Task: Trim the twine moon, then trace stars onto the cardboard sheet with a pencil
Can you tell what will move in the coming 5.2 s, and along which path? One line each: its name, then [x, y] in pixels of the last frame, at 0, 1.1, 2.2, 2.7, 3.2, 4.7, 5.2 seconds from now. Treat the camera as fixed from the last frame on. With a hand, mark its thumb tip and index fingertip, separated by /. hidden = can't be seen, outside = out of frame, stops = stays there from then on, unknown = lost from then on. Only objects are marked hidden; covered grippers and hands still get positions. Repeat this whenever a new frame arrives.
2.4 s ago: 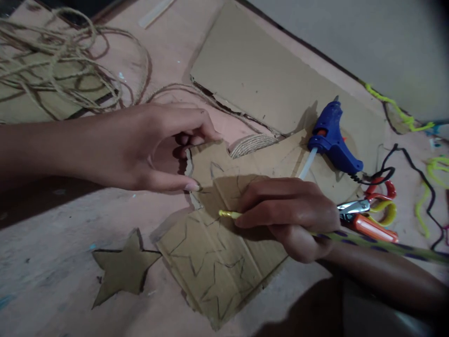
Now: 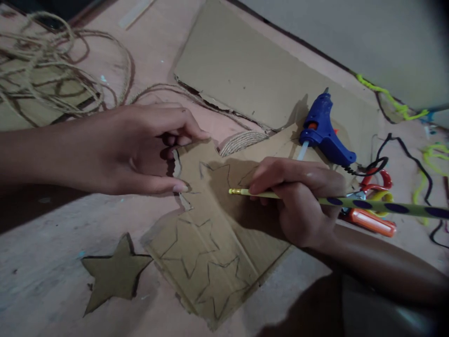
yellow-green pencil with purple dots: [324, 200] [327, 196] [327, 206] [305, 216] [286, 240] [310, 196] [308, 208]
left hand: [195, 177]/[206, 145] [194, 183]/[206, 146] [190, 176]/[204, 149] [196, 173]/[208, 150] [193, 168]/[205, 150] [195, 174]/[206, 155] [195, 172]/[210, 153]
right hand: [269, 182]/[261, 210] [265, 182]/[261, 208] [276, 172]/[257, 197] [245, 190]/[224, 215] [230, 217]/[218, 225] [254, 174]/[237, 194] [255, 178]/[234, 199]

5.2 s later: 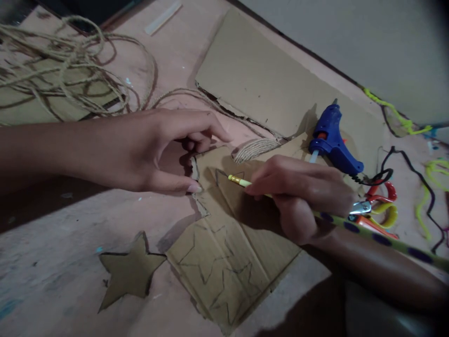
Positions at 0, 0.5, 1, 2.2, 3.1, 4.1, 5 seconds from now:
yellow-green pencil with purple dots: [324, 216] [334, 215] [336, 216] [360, 197] [356, 200] [349, 205] [355, 206]
left hand: [213, 175]/[224, 157] [210, 174]/[231, 159] [213, 175]/[229, 158] [202, 177]/[228, 156] [202, 180]/[226, 162] [204, 179]/[222, 166] [206, 178]/[223, 164]
right hand: [270, 184]/[249, 203] [273, 182]/[255, 202] [276, 180]/[256, 200] [284, 166]/[266, 192] [281, 171]/[269, 197] [277, 176]/[264, 204] [279, 185]/[270, 210]

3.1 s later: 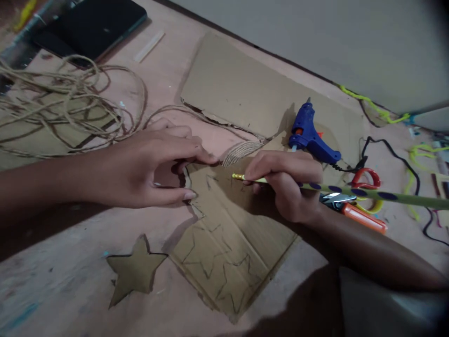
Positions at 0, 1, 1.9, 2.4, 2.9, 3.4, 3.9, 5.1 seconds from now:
yellow-green pencil with purple dots: [323, 188] [317, 193] [320, 194] [309, 187] [294, 177] [308, 153] [296, 137] [293, 141]
right hand: [263, 170]/[252, 194] [259, 174]/[249, 200] [260, 182]/[255, 205] unknown

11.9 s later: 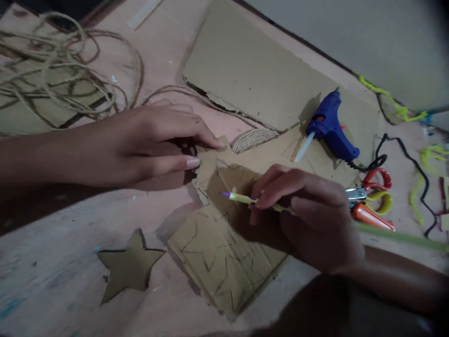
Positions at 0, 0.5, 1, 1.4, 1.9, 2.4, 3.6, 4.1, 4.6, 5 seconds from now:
yellow-green pencil with purple dots: [323, 219] [271, 92] [270, 93] [270, 88] [269, 95] [269, 90] outside [327, 199] [319, 195] [316, 196]
cardboard sheet with star outlines: [244, 225] [245, 212] [245, 213] [245, 212] [245, 212] [245, 212] [247, 219] [245, 217] stops
left hand: [197, 158]/[218, 150] [211, 161]/[208, 147] [205, 166]/[215, 134] [207, 166]/[214, 135] [208, 163]/[215, 134] [208, 163]/[216, 135] [202, 164]/[216, 134] [201, 168]/[217, 139] stops
right hand: [262, 200]/[258, 225] [198, 132]/[214, 163] [209, 142]/[223, 167] [208, 138]/[229, 164] [209, 138]/[228, 162] [206, 136]/[231, 164] [325, 122]/[313, 133] [275, 186]/[252, 200] [271, 183]/[251, 196] [268, 185]/[250, 199]

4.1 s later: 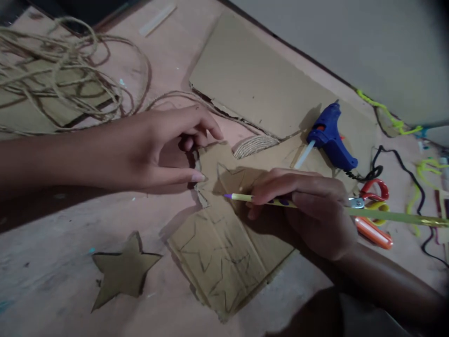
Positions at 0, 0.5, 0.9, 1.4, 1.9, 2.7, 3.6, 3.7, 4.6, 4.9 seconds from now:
yellow-green pencil with purple dots: [326, 209] [318, 204] [315, 205] [315, 204] [313, 204] [333, 181] [324, 135] [327, 142] [363, 225] [344, 229]
cardboard sheet with star outlines: [244, 223] [242, 222] [241, 221] [241, 221] [241, 220] [240, 223] [243, 230] [245, 238] [245, 246] [243, 245]
left hand: [202, 173]/[219, 145] [203, 173]/[219, 146] [203, 171]/[219, 147] [200, 168]/[217, 145] [202, 168]/[219, 145] [198, 170]/[217, 144] [197, 177]/[220, 151] [198, 182]/[218, 158] [196, 175]/[212, 174] [199, 175]/[213, 172]
right hand: [275, 193]/[252, 207] [271, 190]/[250, 203] [267, 192]/[250, 205] [267, 196]/[251, 214] [268, 191]/[250, 202] [283, 172]/[277, 183] [291, 180]/[318, 132] unknown

